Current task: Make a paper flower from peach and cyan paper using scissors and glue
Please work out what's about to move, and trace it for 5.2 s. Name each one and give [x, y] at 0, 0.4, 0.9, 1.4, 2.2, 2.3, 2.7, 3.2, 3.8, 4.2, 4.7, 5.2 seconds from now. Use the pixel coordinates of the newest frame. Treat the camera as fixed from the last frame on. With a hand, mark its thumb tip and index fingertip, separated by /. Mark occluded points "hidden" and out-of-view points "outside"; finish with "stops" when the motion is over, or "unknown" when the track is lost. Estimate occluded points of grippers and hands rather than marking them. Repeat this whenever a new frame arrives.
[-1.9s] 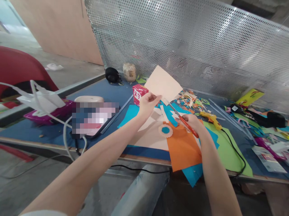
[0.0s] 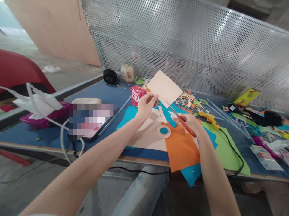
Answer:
peach paper rectangle: [164, 88] [164, 87] [165, 88] [167, 90] [169, 91] [169, 91] [170, 93] [166, 95] [173, 96] [173, 97] [167, 99] [165, 101]
left hand: [159, 95]/[157, 100] [159, 96]/[156, 99] [160, 97]/[157, 101] [161, 98]/[158, 102] [163, 99]/[161, 103] [163, 99]/[161, 103] [164, 100]/[161, 104] [164, 100]/[161, 105] [162, 99]/[159, 104] [164, 100]/[161, 106] [167, 102]/[163, 108] [162, 100]/[163, 93]
right hand: [173, 120]/[184, 124] [172, 120]/[183, 125] [173, 120]/[183, 124] [172, 120]/[182, 124] [172, 120]/[181, 124] [172, 120]/[181, 124] [172, 119]/[182, 123] [172, 119]/[182, 123] [172, 120]/[179, 124] [172, 120]/[179, 124] [172, 120]/[176, 123] [171, 120]/[179, 124]

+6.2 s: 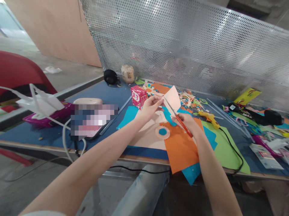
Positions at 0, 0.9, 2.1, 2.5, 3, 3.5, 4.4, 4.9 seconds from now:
orange-handled scissors: [178, 118] [178, 118] [183, 110] [177, 115] [181, 111] [182, 110] [185, 109] [194, 108]
peach paper rectangle: [173, 100] [169, 110] [171, 116] [171, 116] [168, 113] [173, 114] [170, 100] [176, 110]
peach paper strip: hidden hidden [171, 111] [172, 110] [180, 112] [181, 110] [179, 130] [179, 130]
left hand: [164, 100]/[162, 101] [164, 100]/[160, 102] [168, 104]/[164, 106] [167, 103]/[164, 106] [163, 110]/[159, 103] [168, 114]/[171, 111] [163, 100]/[160, 99] [166, 107]/[171, 109]
right hand: [170, 118]/[178, 123] [171, 117]/[178, 123] [176, 112]/[178, 116] [172, 118]/[174, 117] [178, 115]/[180, 116] [180, 114]/[182, 115] [178, 111]/[180, 108] [182, 108]/[183, 106]

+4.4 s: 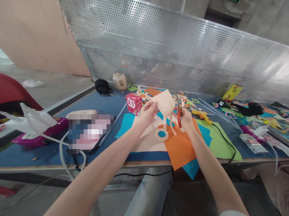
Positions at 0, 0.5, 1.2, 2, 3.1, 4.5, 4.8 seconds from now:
orange-handled scissors: [179, 110] [186, 108] [188, 108] [184, 108] [175, 113] [173, 120] [173, 120]
peach paper rectangle: [164, 103] [171, 112] [173, 108] [173, 109] [157, 98] [150, 91] [150, 92]
left hand: [158, 104]/[155, 103] [161, 110]/[166, 111] [168, 115]/[166, 114] [166, 112]/[165, 112] [157, 102]/[153, 104] [151, 97]/[146, 101] [151, 97]/[148, 100]
right hand: [172, 112]/[174, 109] [176, 109]/[177, 107] [179, 110]/[182, 105] [177, 113]/[177, 107] [169, 118]/[171, 116] [170, 124]/[173, 124] [170, 124]/[172, 124]

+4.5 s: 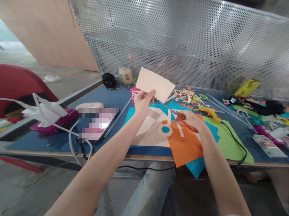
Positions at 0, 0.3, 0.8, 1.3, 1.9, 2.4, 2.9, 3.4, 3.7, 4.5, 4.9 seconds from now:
peach paper rectangle: [155, 85] [155, 85] [159, 87] [159, 88] [159, 88] [159, 88] [159, 88] [160, 89] [160, 90] [161, 90] [162, 92]
left hand: [155, 91]/[151, 95] [156, 91]/[153, 94] [158, 94]/[154, 96] [158, 94]/[154, 97] [159, 95]/[155, 95] [159, 95]/[155, 96] [158, 95]/[155, 94] [160, 96]/[156, 95] [160, 96]/[157, 95] [161, 97]/[158, 96] [163, 97]/[160, 96]

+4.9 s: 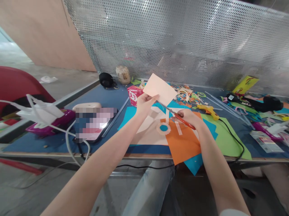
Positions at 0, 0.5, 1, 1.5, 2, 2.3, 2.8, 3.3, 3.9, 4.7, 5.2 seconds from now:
orange-handled scissors: [177, 115] [177, 115] [183, 107] [191, 101] [193, 100] [194, 100] [189, 102] [187, 102] [183, 108] stops
peach paper rectangle: [159, 90] [160, 90] [157, 90] [170, 97] [174, 105] [168, 86] [170, 103] [160, 93] [150, 85] stops
left hand: [160, 96]/[157, 95] [160, 96]/[157, 95] [157, 95]/[153, 98] [166, 101]/[164, 105] [165, 103]/[162, 93] [161, 97]/[157, 97] [171, 114]/[171, 109] [161, 97]/[158, 103] [156, 92]/[153, 96] [158, 94]/[156, 97] [157, 93]/[154, 96]
right hand: [170, 119]/[181, 120] [170, 119]/[181, 120] [176, 107]/[180, 111] [180, 102]/[186, 103] [181, 103]/[186, 100] [180, 103]/[185, 98] [176, 106]/[181, 103] [180, 103]/[182, 105] [175, 109]/[179, 112] stops

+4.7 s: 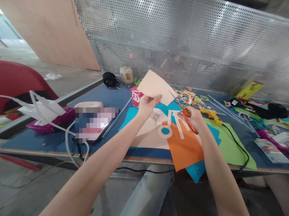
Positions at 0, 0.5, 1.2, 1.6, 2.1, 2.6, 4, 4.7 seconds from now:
orange-handled scissors: [184, 112] [185, 112] [182, 112] [182, 111] [183, 111] hidden [200, 102] [183, 111]
peach paper rectangle: [156, 88] [155, 87] [151, 83] [153, 85] [153, 85] [158, 87] [179, 113] [158, 83]
left hand: [162, 96]/[159, 99] [161, 95]/[157, 98] [156, 92]/[154, 93] [159, 94]/[157, 94] [159, 93]/[157, 94] [157, 90]/[156, 97] [170, 105]/[170, 104] [153, 89]/[150, 91]

